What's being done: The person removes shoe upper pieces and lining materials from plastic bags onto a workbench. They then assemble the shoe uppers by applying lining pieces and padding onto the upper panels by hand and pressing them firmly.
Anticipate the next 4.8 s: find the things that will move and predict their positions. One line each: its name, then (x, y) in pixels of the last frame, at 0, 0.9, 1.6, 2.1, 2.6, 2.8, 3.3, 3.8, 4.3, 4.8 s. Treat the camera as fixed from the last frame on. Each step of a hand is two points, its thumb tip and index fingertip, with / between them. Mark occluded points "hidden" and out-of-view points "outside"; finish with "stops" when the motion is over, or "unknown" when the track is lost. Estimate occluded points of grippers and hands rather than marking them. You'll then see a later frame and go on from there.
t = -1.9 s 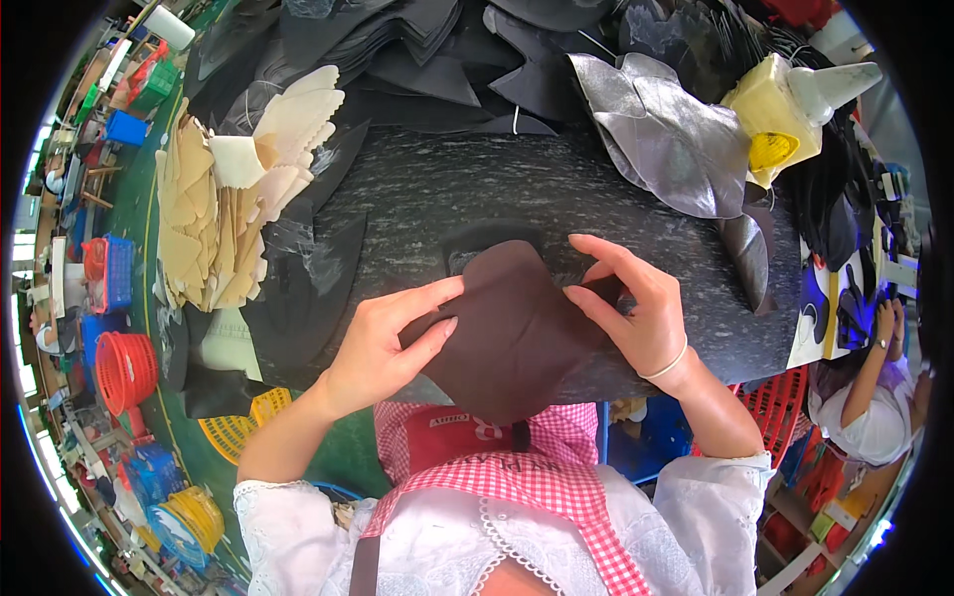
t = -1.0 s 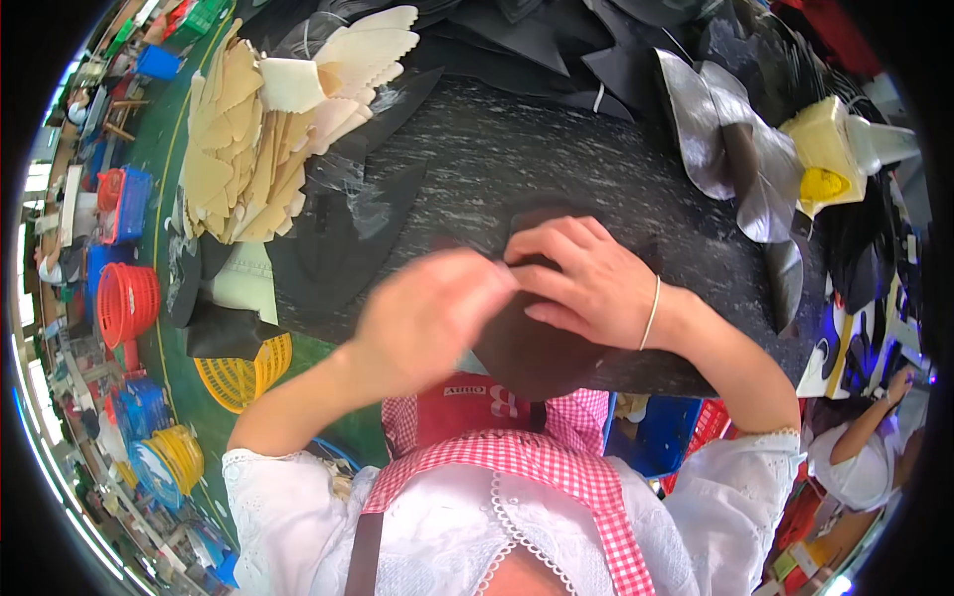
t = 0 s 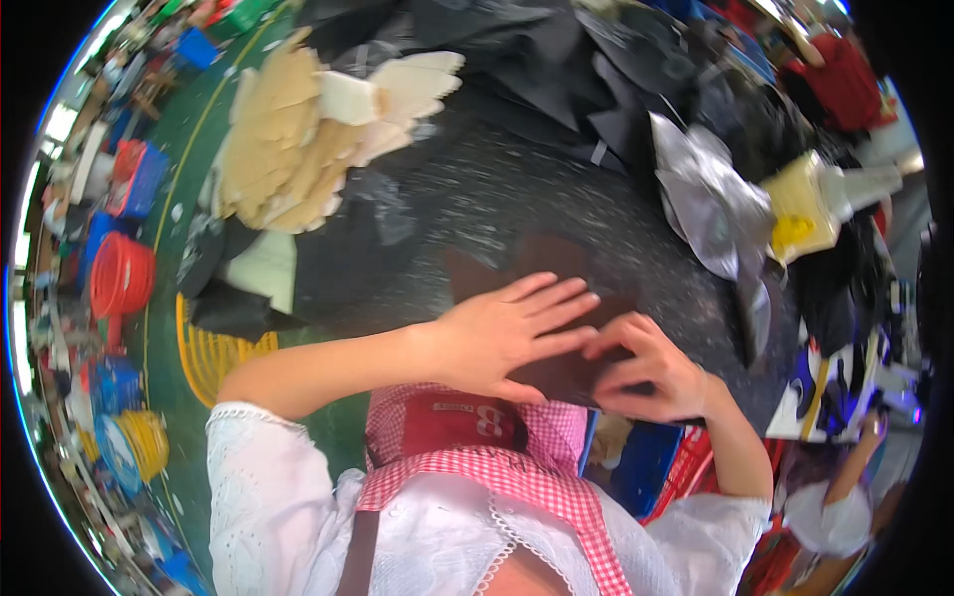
black shoe upper panel: hidden (538, 287) (581, 286) stops
white serrated reinforcement piece: hidden hidden hidden hidden hidden (327, 9) outside (488, 51) (488, 296) (547, 281)
tan backing paper: hidden hidden hidden hidden hidden hidden (321, 38) (475, 95) (463, 354) hidden
left hand: (543, 397)/(595, 327) (332, 201)/(328, 172) (356, 146)/(331, 101) (354, 135)/(329, 99) (340, 79)/(318, 83) (362, 85)/(333, 78) (345, 112)/(283, 54) (277, 120)/(254, 82) (479, 285)/(532, 203) (530, 213)/(541, 162)
right hand: (613, 396)/(607, 381) (597, 343)/(568, 314) (285, 90)/(279, 76) (308, 83)/(313, 76) (330, 61)/(331, 61) outside outside (592, 2)/(578, 36) (605, 232)/(586, 254) (587, 371)/(572, 350)

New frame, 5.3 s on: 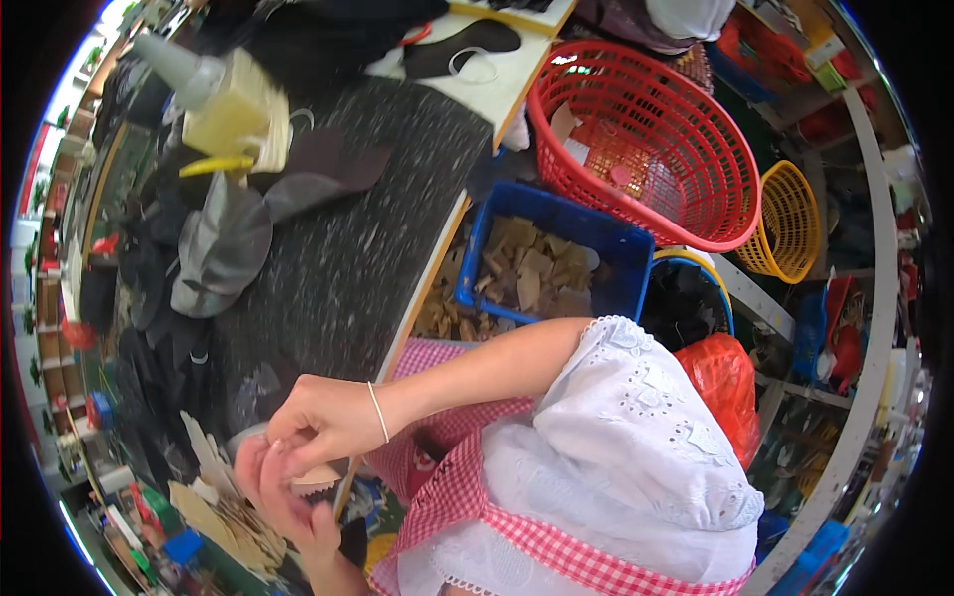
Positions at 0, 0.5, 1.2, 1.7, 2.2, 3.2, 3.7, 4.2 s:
white serrated reinforcement piece: (291, 465) (298, 506) (255, 508) (324, 524) (284, 456) (304, 483) stops
dark brown lining piece: (325, 171) (325, 171) (325, 171) (325, 171) (325, 171) (215, 314) (273, 330) (295, 371)
left hand: (282, 483)/(240, 456) (347, 511)/(310, 499) (273, 502)/(273, 471) (378, 519)/(336, 485) (311, 446)/(279, 432) (216, 393)/(181, 367) (257, 431)/(207, 398) (248, 435)/(233, 432)
right hand: (281, 468)/(305, 461) (304, 523)/(335, 505) (297, 469)/(319, 457) (389, 484)/(365, 465) (308, 368)/(310, 354) (206, 364)/(198, 356) (253, 405)/(237, 398) (261, 426)/(251, 422)

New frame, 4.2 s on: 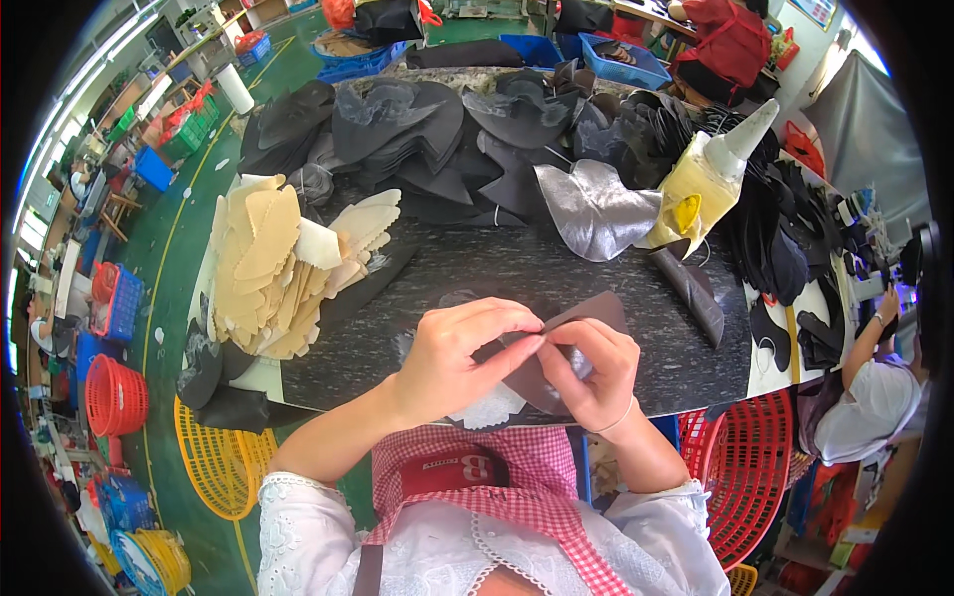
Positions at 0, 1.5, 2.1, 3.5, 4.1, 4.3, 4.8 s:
dark brown lining piece: (563, 346) (551, 326) (549, 333) (484, 441) (523, 431) (516, 456) (483, 385)
left hand: (526, 338)/(533, 325) (532, 315)/(548, 278) (525, 286)/(522, 283) (443, 487)/(442, 399) (429, 484)/(455, 449) (422, 487)/(459, 414) (445, 395)/(463, 348)
right hand: (544, 351)/(547, 341) (532, 333)/(547, 339) (517, 345)/(537, 355) (524, 424)/(481, 411) (609, 406)/(544, 384) (584, 464)/(513, 446) (550, 363)/(549, 325)

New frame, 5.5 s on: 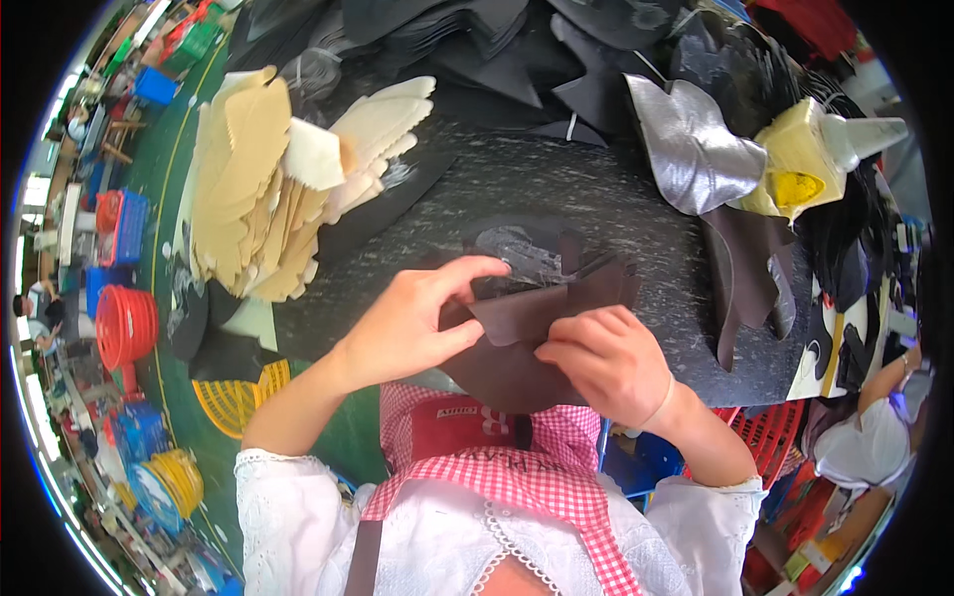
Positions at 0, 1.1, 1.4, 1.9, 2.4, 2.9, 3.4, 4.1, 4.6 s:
dark brown lining piece: (522, 335) (422, 352) stops
black shoe upper panel: hidden hidden hidden hidden outside outside (521, 306) stops
white serrated reinforcement piece: hidden hidden hidden hidden hidden hidden hidden (290, 125) (378, 178)
left hand: (466, 325)/(493, 268) (499, 370)/(544, 304) (490, 418)/(545, 312) (486, 412)/(554, 347) (475, 428)/(522, 402) (578, 106)/(577, 75) (279, 176)/(254, 157) (299, 228)/(283, 187) (421, 288)/(454, 265)
right hand: (579, 376)/(556, 359) (562, 407)/(548, 386) (555, 403)/(554, 385) (568, 405)/(567, 400) (537, 363)/(523, 283) (646, 28)/(643, 16) (556, 388)/(553, 327) (319, 146)/(329, 168) (493, 295)/(465, 294)

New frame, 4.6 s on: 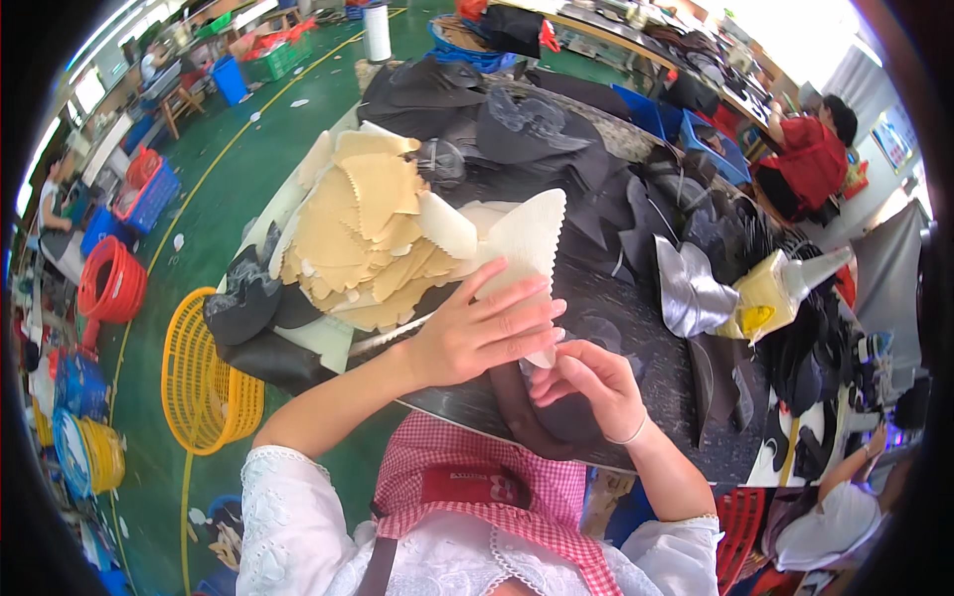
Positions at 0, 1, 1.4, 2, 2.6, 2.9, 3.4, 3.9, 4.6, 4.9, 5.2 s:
white serrated reinforcement piece: (525, 261) (553, 424) (562, 465) (577, 404) (601, 409) stops
dark brown lining piece: (718, 380) (718, 380) (718, 380) (718, 380) (665, 405) (692, 388) (695, 385) (658, 382) (656, 386) (672, 343) (586, 352)
left hand: (517, 344)/(553, 330) (494, 362)/(498, 394) (550, 486)/(556, 449) (542, 399)/(558, 368) (628, 404)/(662, 369) (645, 360)/(662, 351) (637, 380)/(655, 365) (619, 344)/(625, 334) (643, 359)/(655, 337) (650, 357)/(650, 350) (548, 282)/(562, 294)
right hand: (569, 356)/(544, 356) (629, 430)/(633, 444) (587, 489)/(588, 470) (620, 411)/(639, 406) (649, 422)/(658, 411) (687, 397)/(711, 375) (647, 392)/(653, 386) (641, 397)/(640, 396) (637, 368)/(641, 386) (674, 351)/(670, 343) (730, 378)/(722, 377)

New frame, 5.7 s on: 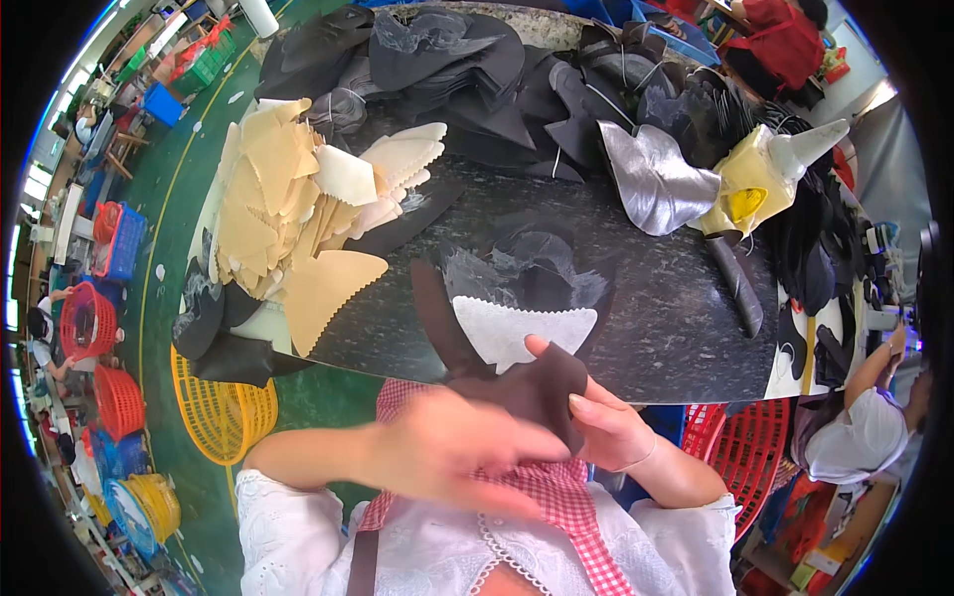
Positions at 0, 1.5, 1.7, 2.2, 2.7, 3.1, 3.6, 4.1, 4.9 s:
black shoe upper panel: hidden hidden hidden hidden (506, 335) (539, 307) (532, 283) (566, 298) hidden
black shoe upper panel: (529, 283) (529, 283) (516, 271) (479, 235) (434, 194) (497, 183) (492, 165) (442, 161) (506, 331)
dark brown lining piece: (529, 395) (508, 326) (504, 324) (528, 309) hidden hidden hidden hidden (522, 331)
left hand: (532, 489)/(559, 419) (464, 282)/(480, 230) (459, 277)/(480, 224) (462, 355)/(507, 308) (396, 215)/(398, 183) (487, 277)/(494, 219) (468, 233)/(480, 210) (401, 203)/(399, 156) (468, 370)/(508, 305)
right hand: (582, 402)/(525, 353) (535, 353)/(525, 330) (529, 355)/(501, 282) (592, 381)/(578, 347) (575, 362)/(559, 338) (570, 210)/(554, 163) (625, 278)/(613, 231) (637, 311)/(634, 288) (577, 388)/(555, 351)

